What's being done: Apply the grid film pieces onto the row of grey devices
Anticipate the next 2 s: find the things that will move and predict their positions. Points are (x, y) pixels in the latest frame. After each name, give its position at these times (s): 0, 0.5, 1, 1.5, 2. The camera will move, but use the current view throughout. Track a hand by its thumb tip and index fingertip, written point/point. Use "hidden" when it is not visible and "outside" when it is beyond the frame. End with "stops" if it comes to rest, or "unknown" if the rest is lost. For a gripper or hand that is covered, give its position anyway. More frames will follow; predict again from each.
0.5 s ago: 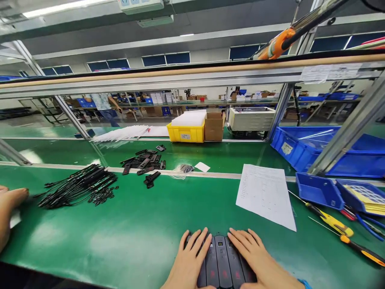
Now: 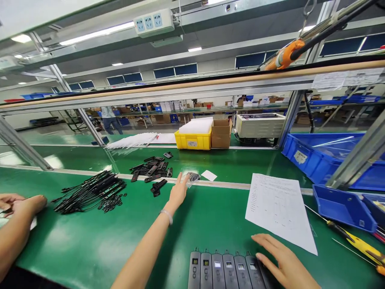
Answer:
grey corded device: (268, 273) (270, 284) stops
clear grid film sheet: hidden hidden (275, 198) (265, 203) (264, 226)
white printed paper sheet: (279, 209) (278, 203) (241, 199) (218, 186) (216, 189)
clear plastic bag of parts: (190, 177) (166, 187) (161, 194) stops
left hand: (183, 187)/(187, 178) (155, 194)/(159, 181) (199, 224)/(202, 212) (201, 214)/(199, 200) (215, 235)/(238, 251)
right hand: (257, 254)/(250, 239) (303, 240)/(304, 232) (263, 222)/(262, 209) (273, 213)/(277, 203) (285, 238)/(278, 231)

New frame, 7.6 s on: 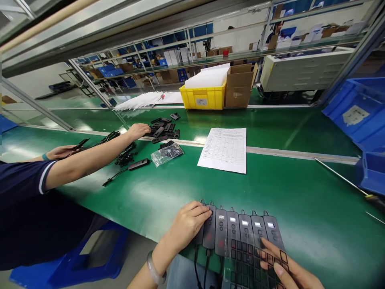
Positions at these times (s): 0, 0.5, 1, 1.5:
clear grid film sheet: hidden (254, 269) (260, 267) (260, 275)
left hand: (207, 217)/(213, 213) (208, 220)/(217, 212) (285, 274)/(296, 263) (219, 221)/(225, 216)

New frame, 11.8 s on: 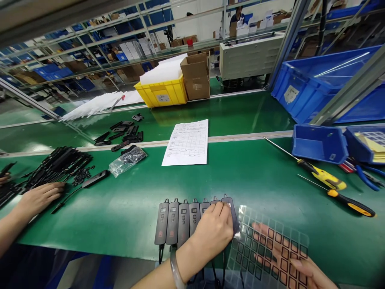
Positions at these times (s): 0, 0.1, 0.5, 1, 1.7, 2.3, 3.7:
grey corded device: (161, 223) (161, 223) (161, 223) (161, 223) (161, 223) (161, 223) (149, 234)
grey corded device: (173, 223) (173, 223) (173, 223) (173, 223) (173, 223) (173, 223) (170, 236)
grey corded device: (205, 209) (205, 209) (205, 209) (205, 209) (205, 209) (208, 223) (193, 217)
grey corded device: (215, 203) (215, 203) (215, 203) (215, 203) (213, 227) (212, 219) (192, 216)
grey corded device: (231, 214) (231, 214) (231, 214) (231, 219) (218, 224) (217, 221) (195, 210)
clear grid film sheet: hidden (276, 252) (253, 162) (233, 150) stops
left hand: (225, 214)/(229, 207) (217, 209)/(226, 205) (150, 203)/(157, 192) (184, 212)/(188, 193) (214, 235)/(218, 194) (201, 235)/(211, 204) (155, 245)/(164, 216)

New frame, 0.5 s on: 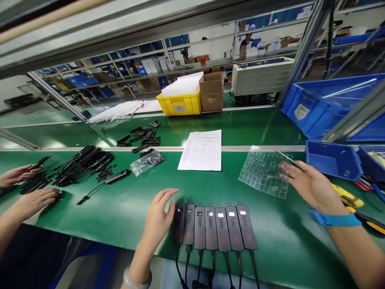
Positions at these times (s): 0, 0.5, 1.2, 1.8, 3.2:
grey corded device: (179, 222) (179, 222) (179, 222) (179, 222) (168, 231)
grey corded device: (189, 224) (189, 224) (189, 224) (189, 224) (188, 235)
grey corded device: (211, 228) (211, 228) (211, 228) (211, 228) (202, 226)
grey corded device: (223, 229) (223, 229) (223, 229) (222, 228) (208, 220)
grey corded device: (234, 228) (234, 228) (229, 231) (228, 222) (209, 218)
grey corded device: (247, 226) (246, 225) (235, 227) (234, 224) (212, 213)
clear grid film sheet: (266, 172) (247, 159) stops
left hand: (172, 201)/(178, 192) (201, 213)/(205, 196) (230, 239)/(233, 199) (217, 238)/(227, 208) (173, 242)/(181, 216)
right hand: (295, 165)/(292, 160) (248, 240)/(251, 221) (234, 240)/(241, 219) (222, 236)/(232, 216) (198, 233)/(209, 215)

